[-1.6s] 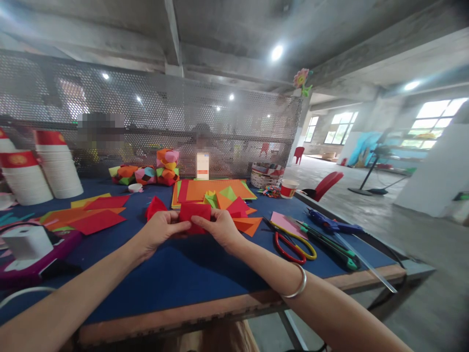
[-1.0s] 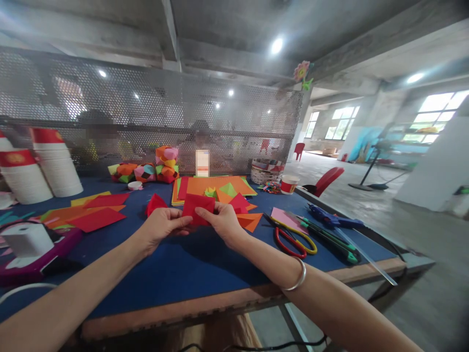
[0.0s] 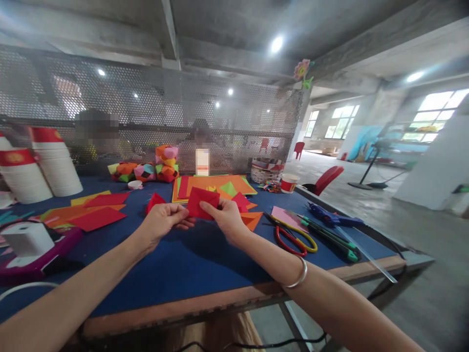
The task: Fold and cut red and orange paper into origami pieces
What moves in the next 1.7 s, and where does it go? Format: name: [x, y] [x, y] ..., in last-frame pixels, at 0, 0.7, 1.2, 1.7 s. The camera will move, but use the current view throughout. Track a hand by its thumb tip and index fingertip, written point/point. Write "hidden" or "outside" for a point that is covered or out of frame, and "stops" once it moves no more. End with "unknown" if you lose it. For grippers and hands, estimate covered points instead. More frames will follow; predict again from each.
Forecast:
left hand: [201, 212]/[191, 218] [206, 226]/[197, 220] [198, 209]/[189, 211] unknown
right hand: [196, 201]/[199, 205] [192, 208]/[193, 207] [196, 203]/[198, 204] [198, 212]/[196, 201]

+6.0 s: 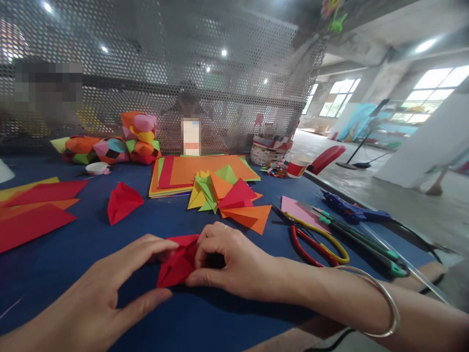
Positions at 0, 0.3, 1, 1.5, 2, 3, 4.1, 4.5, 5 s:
left hand: [167, 289]/[174, 254] [178, 282]/[182, 273] [198, 264]/[184, 278] [197, 266]/[179, 275] [193, 266]/[176, 273] [142, 285]/[176, 295] [133, 299]/[189, 282] [127, 306]/[187, 284] [94, 309]/[164, 286]
right hand: [184, 286]/[201, 276] [202, 262]/[197, 273] [201, 274]/[201, 270] [200, 272]/[201, 269] [191, 285]/[203, 267] [196, 280]/[178, 290] [224, 277]/[206, 299] stops

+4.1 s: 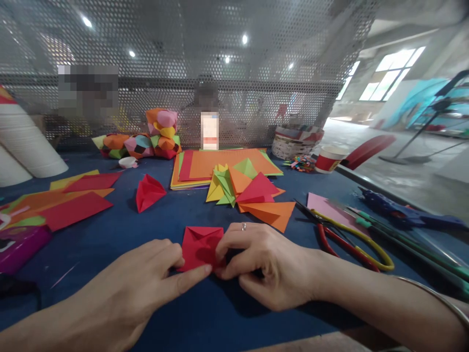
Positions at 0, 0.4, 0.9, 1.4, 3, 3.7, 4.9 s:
red folded origami paper: [202, 248] [202, 248] [200, 250] [204, 251] [187, 198] [186, 201] [193, 193]
left hand: [157, 279]/[207, 271] [152, 284]/[204, 273] [126, 282]/[184, 271] [199, 247]/[202, 218] [189, 194]/[181, 201] [189, 197]/[179, 184] [191, 209]/[186, 205]
right hand: [242, 270]/[223, 289] [241, 271]/[227, 291] [242, 269]/[224, 289] [241, 225]/[224, 237] [194, 207]/[204, 216] [199, 201]/[206, 211] [196, 198]/[197, 201]

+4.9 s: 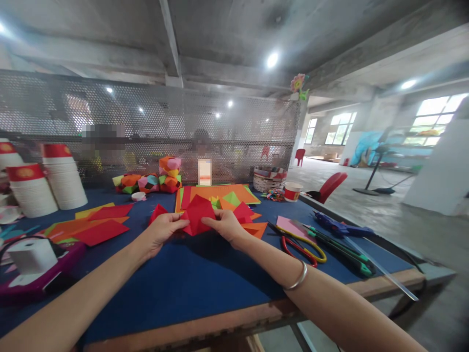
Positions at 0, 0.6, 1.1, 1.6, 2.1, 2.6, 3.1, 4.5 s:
left hand: [196, 224]/[191, 223] [194, 218]/[181, 212] [195, 220]/[192, 215] [193, 222]/[194, 212] [193, 220]/[194, 209] [192, 220]/[193, 212] [192, 220]/[192, 215] [191, 219]/[193, 219]
right hand: [198, 219]/[198, 221] [199, 219]/[199, 220] [201, 219]/[202, 221] [201, 220]/[199, 221] [200, 220]/[198, 220] [201, 221]/[197, 221] [199, 222]/[195, 222] [200, 228]/[199, 232]

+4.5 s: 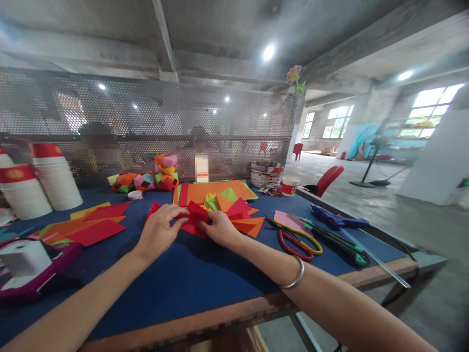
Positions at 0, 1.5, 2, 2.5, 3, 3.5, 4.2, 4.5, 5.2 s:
red folded origami paper: [194, 218] [192, 233] [185, 214] [187, 218] [188, 218] [189, 216] [188, 216] [188, 216] [186, 220]
left hand: [187, 217]/[189, 217] [182, 232]/[189, 232] [195, 215]/[188, 219] [199, 224]/[192, 219] [200, 226]/[194, 221] [199, 222]/[194, 221] [199, 227]/[193, 220] [201, 225]/[193, 222] [197, 222]/[189, 224]
right hand: [197, 225]/[196, 229] [194, 232]/[194, 235] [180, 232]/[190, 237] [196, 220]/[196, 225] [198, 217]/[196, 223] [199, 216]/[197, 222] [198, 217]/[197, 222] [198, 216]/[199, 222] [195, 220]/[198, 226]

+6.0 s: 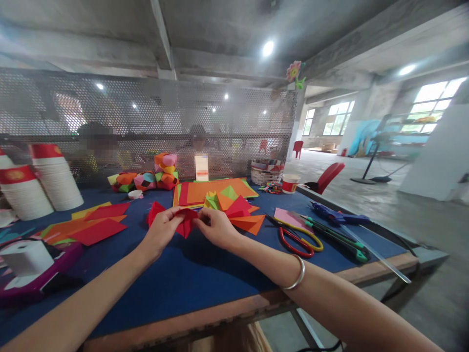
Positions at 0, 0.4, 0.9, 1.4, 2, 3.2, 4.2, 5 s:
red folded origami paper: [185, 221] [185, 219] [183, 215] [181, 215] [180, 216] [179, 216] [176, 210] [159, 202]
red and yellow handled scissors: [296, 234] [296, 234] [296, 234] [296, 234] [296, 234] [296, 234] [291, 231] [186, 220]
left hand: [190, 214]/[190, 216] [194, 214]/[187, 215] [197, 220]/[191, 216] [201, 223]/[193, 218] [197, 220]/[190, 215] [199, 220]/[192, 218] [192, 214]/[184, 211] [177, 201]/[169, 198]
right hand: [193, 221]/[199, 227] [189, 226]/[196, 232] [190, 225]/[195, 231] [194, 227]/[199, 231] [193, 218]/[198, 225] [192, 222]/[194, 228] [298, 238]/[289, 224] [167, 222]/[185, 218]

